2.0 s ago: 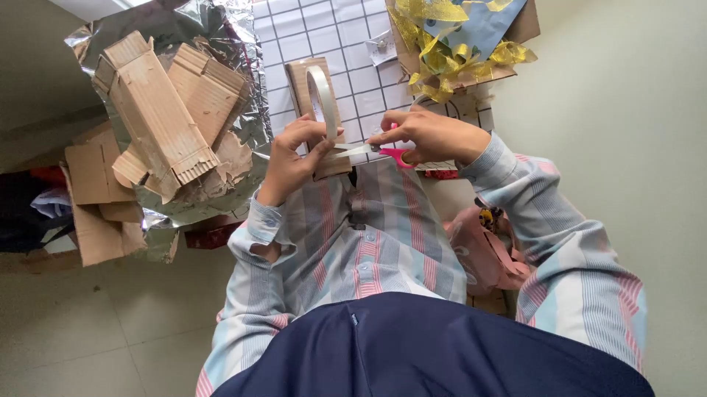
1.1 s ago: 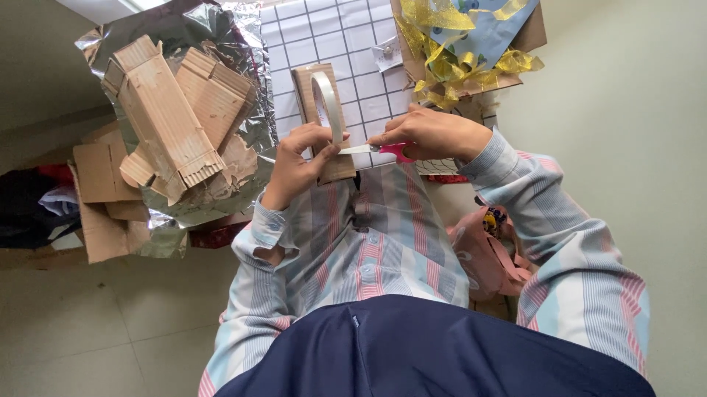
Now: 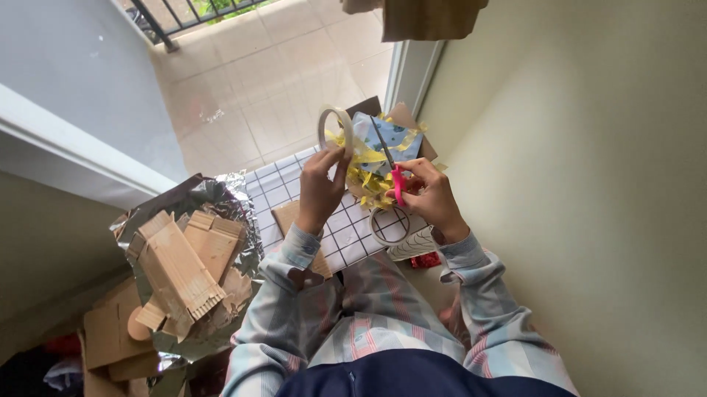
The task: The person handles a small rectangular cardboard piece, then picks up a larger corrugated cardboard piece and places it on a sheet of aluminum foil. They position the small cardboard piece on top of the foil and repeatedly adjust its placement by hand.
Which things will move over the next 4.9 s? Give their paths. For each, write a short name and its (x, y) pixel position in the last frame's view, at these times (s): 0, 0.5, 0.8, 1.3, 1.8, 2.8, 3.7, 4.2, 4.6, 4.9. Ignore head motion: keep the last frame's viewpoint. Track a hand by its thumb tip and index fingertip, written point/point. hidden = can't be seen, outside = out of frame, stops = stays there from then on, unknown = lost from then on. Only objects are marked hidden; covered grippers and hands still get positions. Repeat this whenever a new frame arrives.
clear tape roll: (336, 132) (375, 145) stops
pink-handled scissors: (394, 171) (402, 154) (398, 161) stops
small rectangular cardboard box: (300, 235) (300, 235) (300, 235) (300, 235) (296, 239) (290, 232) (286, 238) stops
left hand: (350, 156)/(352, 150) (384, 167)/(386, 162) (385, 170)/(383, 167) (350, 207)/(354, 181) (313, 272)/(285, 238) (308, 275)/(281, 244) (307, 265)/(269, 219) (296, 270)/(267, 217) (298, 270)/(268, 226) (297, 264)/(258, 228)
right hand: (388, 194)/(392, 164) (398, 168)/(406, 158) (398, 172)/(402, 166) (361, 203)/(360, 192) (314, 268)/(310, 229) (311, 275)/(304, 236) (295, 246)/(311, 237) (291, 262)/(283, 219) (294, 264)/(281, 243) (297, 264)/(285, 240)

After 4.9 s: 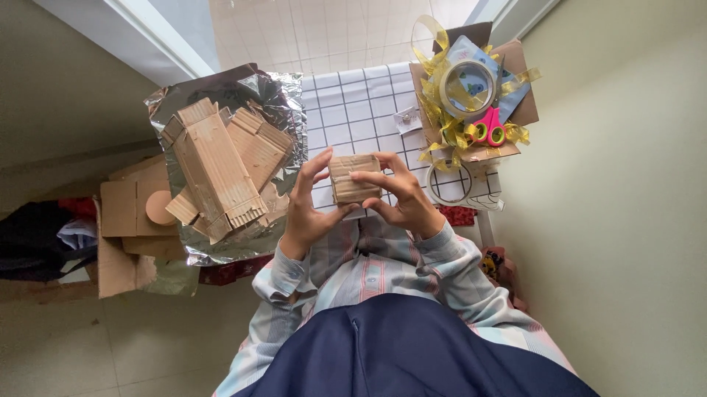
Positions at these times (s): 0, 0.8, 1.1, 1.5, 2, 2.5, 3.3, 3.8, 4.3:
small rectangular cardboard box: (356, 180) (356, 186) (354, 186) (355, 187) (360, 198) (363, 186) (373, 228) (373, 232) (373, 225)
left hand: (363, 206)/(331, 154) (360, 211)/(345, 192) (363, 209)/(344, 191) (363, 211)/(345, 190) (351, 215)/(321, 156) (375, 210)/(337, 173) (367, 209)/(359, 184) (366, 203)/(359, 179) (372, 213)/(363, 187)
right hand: (364, 206)/(356, 175) (362, 213)/(355, 182) (362, 213)/(355, 180) (363, 214)/(354, 179) (381, 204)/(381, 164) (366, 195)/(369, 176) (370, 207)/(364, 183) (368, 191)/(359, 180) (378, 194)/(370, 185)

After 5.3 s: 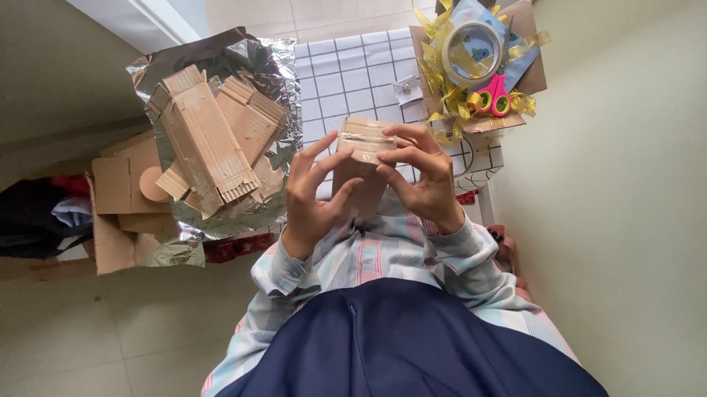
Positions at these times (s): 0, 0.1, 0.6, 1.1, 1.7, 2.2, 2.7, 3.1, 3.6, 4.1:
small rectangular cardboard box: (362, 168) (361, 173) (363, 172) (366, 189) (355, 149) (353, 138) stops
left hand: (360, 176)/(349, 147) (357, 176)/(348, 145) (362, 177)/(357, 162) (365, 171)/(344, 131) (359, 157)/(328, 112) (355, 165)/(328, 123) (364, 179)/(334, 129) stops
right hand: (376, 167)/(379, 156) (372, 174)/(372, 161) (366, 175)/(366, 166) (363, 147)/(361, 128) (358, 140)/(376, 93) (359, 156)/(374, 113) (364, 171)/(365, 134) stops

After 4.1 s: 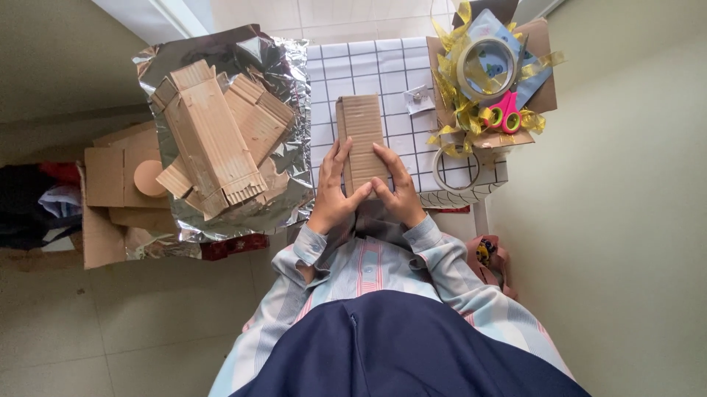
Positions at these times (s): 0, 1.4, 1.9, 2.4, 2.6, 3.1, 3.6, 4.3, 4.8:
small rectangular cardboard box: (362, 146) (360, 139) (359, 139) (359, 141) (359, 141) (358, 141) (298, 139) (307, 150) (323, 126)
left hand: (373, 189)/(350, 140) (369, 183)/(348, 138) (369, 182)/(346, 137) (367, 180)/(340, 135) (368, 180)/(340, 135) (367, 180)/(340, 135) (317, 185)/(280, 139) (317, 188)/(284, 144) (331, 165)/(300, 123)
right hand: (373, 181)/(376, 145) (373, 174)/(374, 138) (374, 172)/(373, 137) (374, 173)/(372, 138) (374, 172)/(373, 138) (374, 169)/(371, 138) (321, 167)/(315, 135) (320, 176)/(320, 142) (332, 146)/(335, 114)

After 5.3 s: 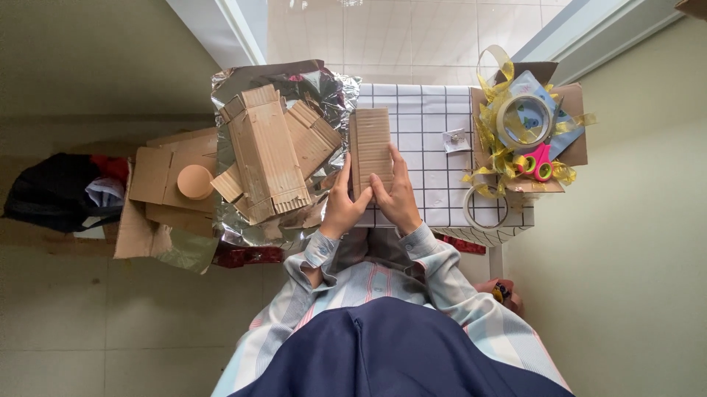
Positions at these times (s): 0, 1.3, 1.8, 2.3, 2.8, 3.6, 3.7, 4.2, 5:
small rectangular cardboard box: (371, 154) (394, 154) (436, 159) stops
flattened corrugated cardboard pieces: (270, 151) (270, 151) (270, 151) (270, 151) (270, 151) (270, 151) (264, 151) (278, 149) (300, 157)
left hand: (370, 191)/(348, 153) (396, 188)/(371, 154) (441, 194)/(416, 158) (440, 190)/(414, 154) (433, 195)/(411, 155) (239, 179)/(216, 160) (248, 179)/(227, 160) (249, 185)/(230, 170) (276, 189)/(248, 168)
right hand: (373, 176)/(391, 141) (399, 176)/(414, 150) (448, 180)/(462, 155) (446, 182)/(460, 157) (437, 187)/(448, 162) (297, 191)/(298, 166) (291, 189)/(293, 166) (302, 202)/(302, 175) (305, 195)/(317, 178)

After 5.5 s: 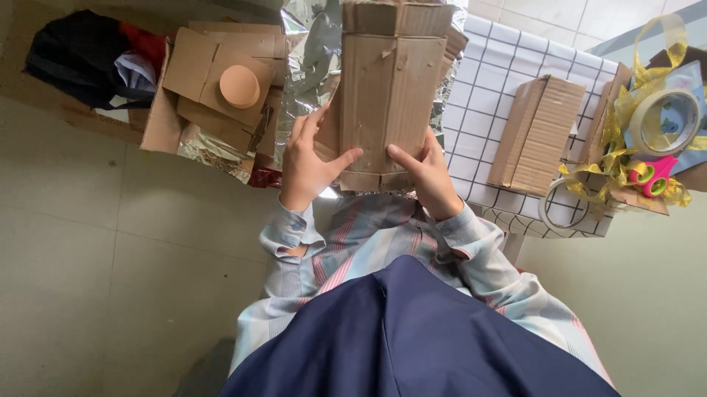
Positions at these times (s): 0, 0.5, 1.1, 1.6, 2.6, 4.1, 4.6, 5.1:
flattened corrugated cardboard pieces: (387, 99) (339, 107) (299, 106) (299, 107) (400, 82) (403, 96) (402, 98) (405, 102)
silver foil sheet with red backing: (372, 90) (372, 90) (372, 90) (384, 94) (542, 115) (561, 121) stops
left hand: (363, 153)/(327, 105) (330, 136)/(320, 130) (292, 133)/(271, 119) (289, 136)/(269, 123) (403, 109)/(392, 93) (410, 115)/(395, 112) (407, 117)/(394, 113) (408, 121)/(393, 114)
right hand: (378, 146)/(393, 124) (389, 144)/(379, 134) (420, 136)/(442, 106) (440, 124)/(457, 96) (639, 154)/(644, 137) (520, 168)/(542, 144) (516, 172)/(542, 146) (511, 173)/(534, 147)

